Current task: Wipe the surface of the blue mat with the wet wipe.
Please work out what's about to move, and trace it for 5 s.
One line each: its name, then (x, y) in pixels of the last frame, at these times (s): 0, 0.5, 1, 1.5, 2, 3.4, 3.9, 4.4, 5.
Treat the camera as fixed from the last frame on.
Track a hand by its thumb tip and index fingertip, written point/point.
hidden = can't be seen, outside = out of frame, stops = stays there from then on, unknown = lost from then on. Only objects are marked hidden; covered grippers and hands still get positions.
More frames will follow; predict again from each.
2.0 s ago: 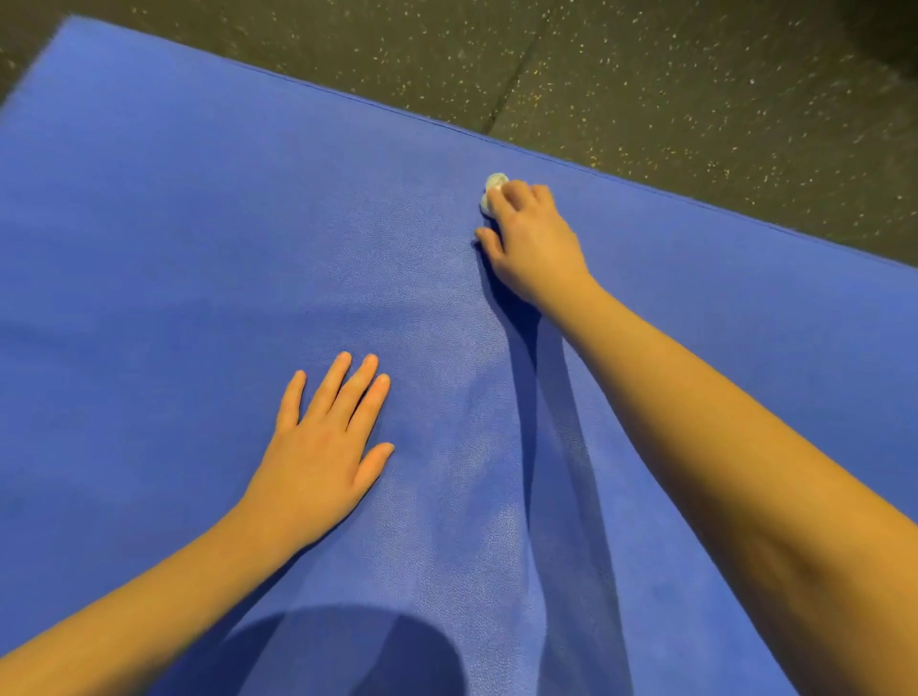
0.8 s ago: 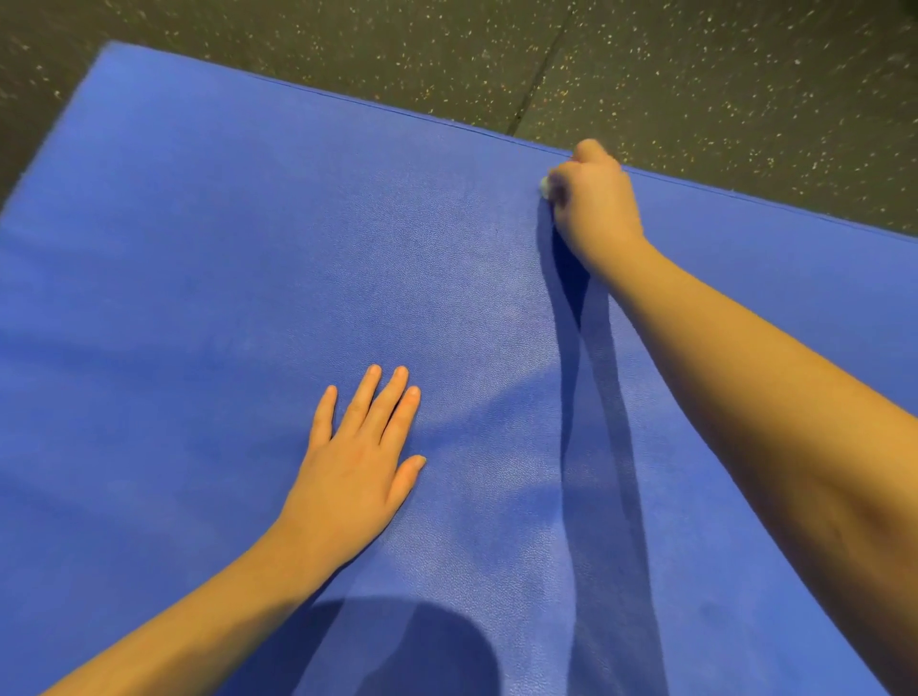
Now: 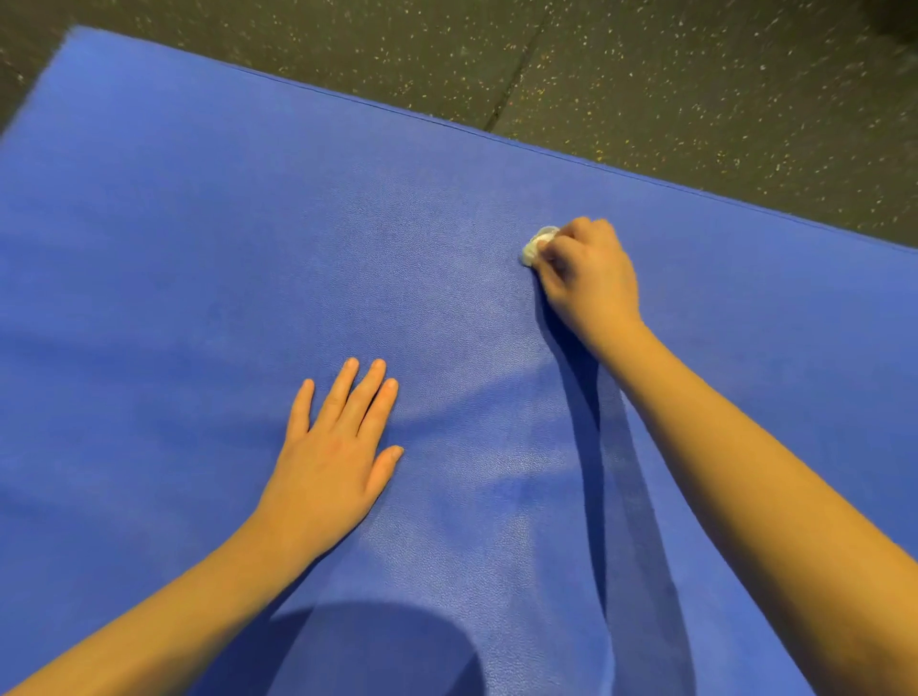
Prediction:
crumpled white wet wipe: (539, 245) (578, 292) (560, 354) (513, 453) (518, 567) outside outside outside (632, 505)
left hand: (397, 438)/(378, 391) (402, 457)/(381, 405) (414, 477)/(388, 429) (401, 537)/(374, 490) (380, 649)/(372, 512) (377, 695)/(361, 548) outside/(366, 553) (406, 669)/(370, 545) (422, 641)/(402, 563)
right hand: (543, 260)/(545, 271) (585, 303)/(583, 308) (563, 362)/(561, 372) (522, 465)/(517, 473) (521, 570)/(528, 560) outside outside outside (631, 501)/(645, 531)

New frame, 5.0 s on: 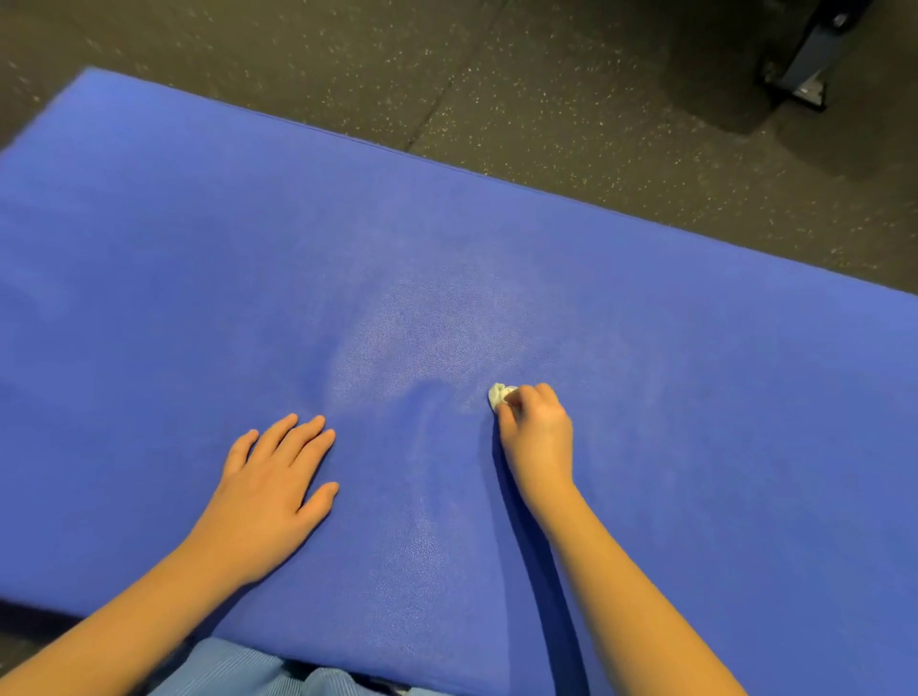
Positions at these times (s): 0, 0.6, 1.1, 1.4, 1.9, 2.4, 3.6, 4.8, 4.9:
crumpled white wet wipe: (501, 396) (446, 380) (460, 333) (476, 297) (472, 282) (477, 243) (539, 220) (518, 328) (472, 358)
left hand: (331, 482)/(323, 446) (346, 432)/(339, 386) (357, 408)/(346, 373) (362, 393)/(354, 359) (367, 371)/(363, 341) (375, 351)/(364, 327) (377, 349)/(362, 329) (382, 419)/(363, 400) (383, 417)/(361, 403)
right hand: (500, 393)/(511, 415) (442, 388)/(453, 402) (465, 350)/(471, 351) (477, 315)/(481, 322) (474, 299)/(482, 305) (463, 286)/(477, 244) (513, 245)/(534, 227) (492, 359)/(508, 328) (453, 398)/(462, 360)

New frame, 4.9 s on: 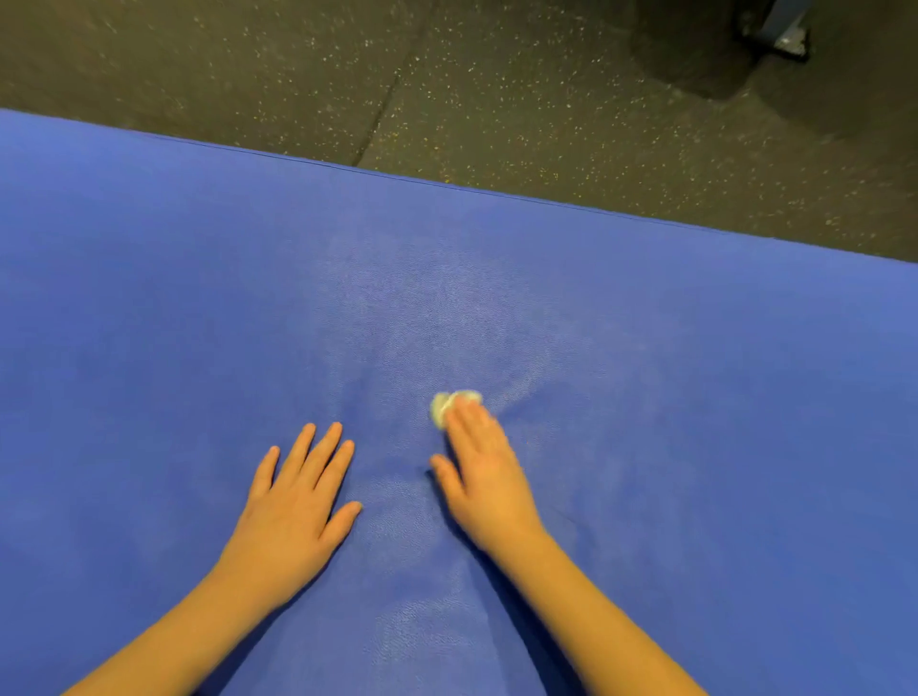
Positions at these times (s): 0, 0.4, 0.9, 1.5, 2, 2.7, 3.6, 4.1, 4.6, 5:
crumpled white wet wipe: (450, 405) (457, 464) (470, 548) (476, 661) (539, 678) (493, 554) (489, 465) (510, 396) (526, 334) (527, 296)
left hand: (358, 487)/(336, 463) (361, 533)/(344, 464) (348, 596)/(342, 494) (348, 592)/(340, 496) (349, 591)/(340, 495) (347, 595)/(339, 499) (350, 588)/(340, 510) (366, 538)/(360, 477) (379, 470)/(374, 417) (378, 443)/(374, 401)
right hand: (433, 456)/(440, 406) (442, 519)/(442, 459) (472, 594)/(466, 549) (499, 680)/(496, 693) (548, 683)/(560, 695) (510, 567)/(507, 578) (498, 469)/(507, 488) (516, 399)/(533, 419) (526, 344)/(534, 360) (530, 301)/(537, 308)

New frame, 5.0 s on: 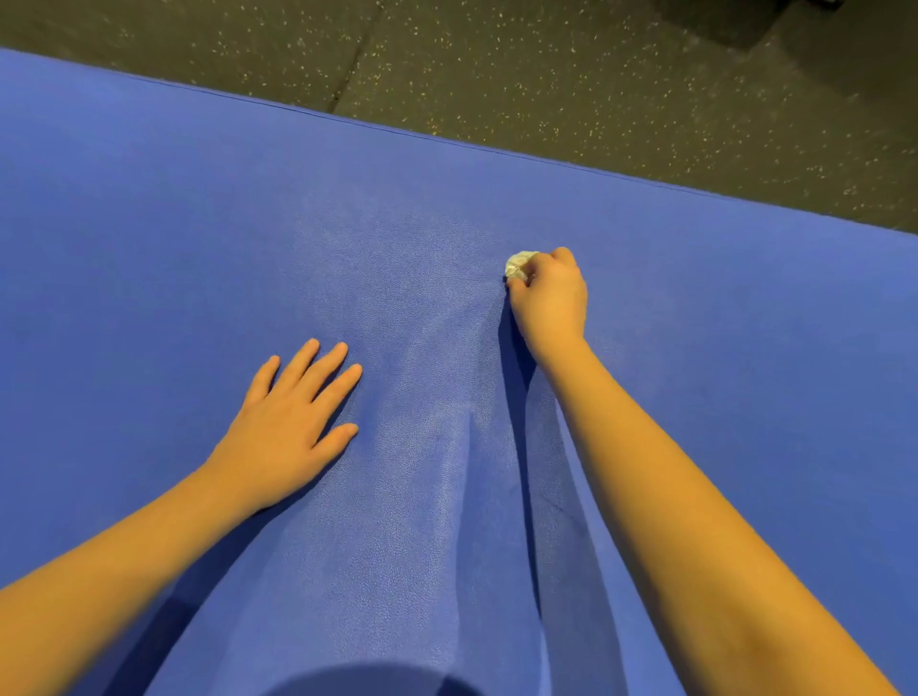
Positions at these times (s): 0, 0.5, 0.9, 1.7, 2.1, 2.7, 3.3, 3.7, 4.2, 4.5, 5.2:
crumpled white wet wipe: (519, 265) (477, 214) (484, 172) (496, 241) (513, 319) (505, 433) (524, 511) (539, 587) (579, 643) (610, 635) (540, 528)
left hand: (352, 425)/(350, 377) (350, 392)/(343, 349) (349, 383)/(341, 350) (344, 394)/(335, 355) (340, 444)/(326, 403) (368, 530)/(359, 439) (358, 581)/(357, 468) (352, 585)/(350, 476) (346, 593)/(348, 480) (347, 591)/(347, 482) (352, 587)/(344, 485)
right hand: (523, 271)/(529, 279) (489, 228)/(483, 228) (472, 211)/(477, 191) (472, 276)/(487, 248) (501, 357)/(505, 325) (506, 449)/(506, 459) (532, 520)/(539, 536) (554, 606)/(545, 560) (584, 650)/(578, 649) (616, 646)/(611, 649) (549, 539)/(548, 545)

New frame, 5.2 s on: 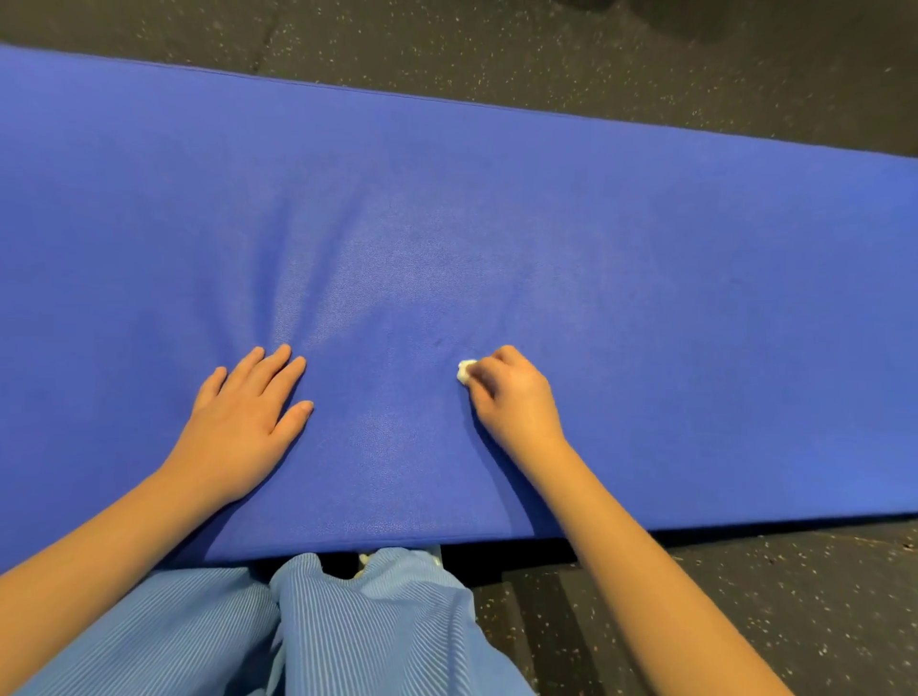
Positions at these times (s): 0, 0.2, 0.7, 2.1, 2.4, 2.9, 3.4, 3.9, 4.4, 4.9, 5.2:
crumpled white wet wipe: (466, 372) (512, 332) (470, 296) (498, 167) (465, 137) (475, 131) (463, 218) (454, 255) (456, 259) (305, 256) (293, 291)
blue padded gym mat: (459, 320) (459, 320) (459, 320) (459, 320) (459, 320) (459, 320) (428, 313) (422, 317) (404, 315) (281, 324) (276, 337)
left hand: (306, 403)/(297, 356) (307, 402)/(297, 360) (329, 378)/(324, 350) (347, 317)/(337, 270) (346, 317)/(338, 268) (342, 307)/(338, 284) (341, 282)/(332, 288) (347, 303)/(331, 326) (311, 290)/(296, 300) (115, 269)/(116, 278) (91, 286)/(94, 299)
right hand: (475, 378)/(475, 385) (520, 334)/(520, 342) (476, 311)/(480, 318) (511, 161)/(511, 176) (462, 157)/(471, 133) (456, 153)/(467, 140) (446, 255)/(453, 229) (438, 297)/(441, 259) (441, 288)/(444, 264) (297, 298)/(294, 264) (291, 329)/(282, 296)

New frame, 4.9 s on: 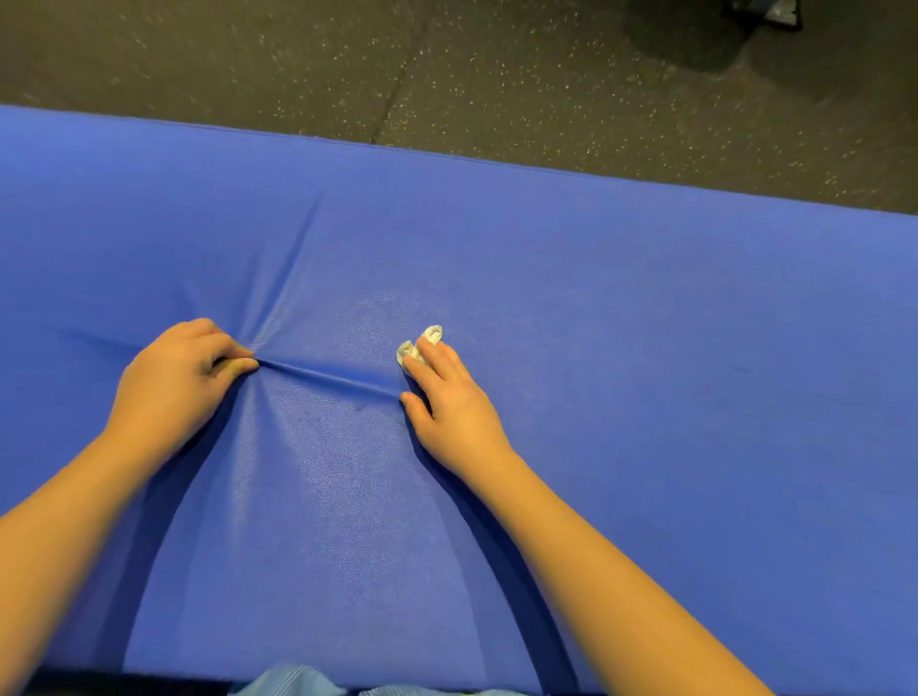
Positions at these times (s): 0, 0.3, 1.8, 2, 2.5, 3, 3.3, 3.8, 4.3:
crumpled white wet wipe: (419, 346) (405, 381) (551, 561) (519, 630) (525, 504) (549, 410) (506, 403) (527, 340) (531, 295)
blue padded gym mat: (387, 409) (379, 420) (496, 410) stops
left hand: (248, 356)/(248, 364) (224, 369)/(225, 379) (403, 485)/(397, 433) (404, 486)/(397, 433) (407, 505)/(397, 437) (415, 474)/(400, 411) (416, 471)/(401, 419) (417, 446)/(402, 403) (428, 397)/(409, 365)
right hand: (409, 390)/(407, 352) (401, 422)/(393, 384) (551, 562)/(555, 553) (523, 633)/(537, 651) (537, 510)/(539, 522) (560, 415)/(570, 429) (527, 434)/(521, 420) (536, 351)/(546, 361) (545, 309)/(540, 314)

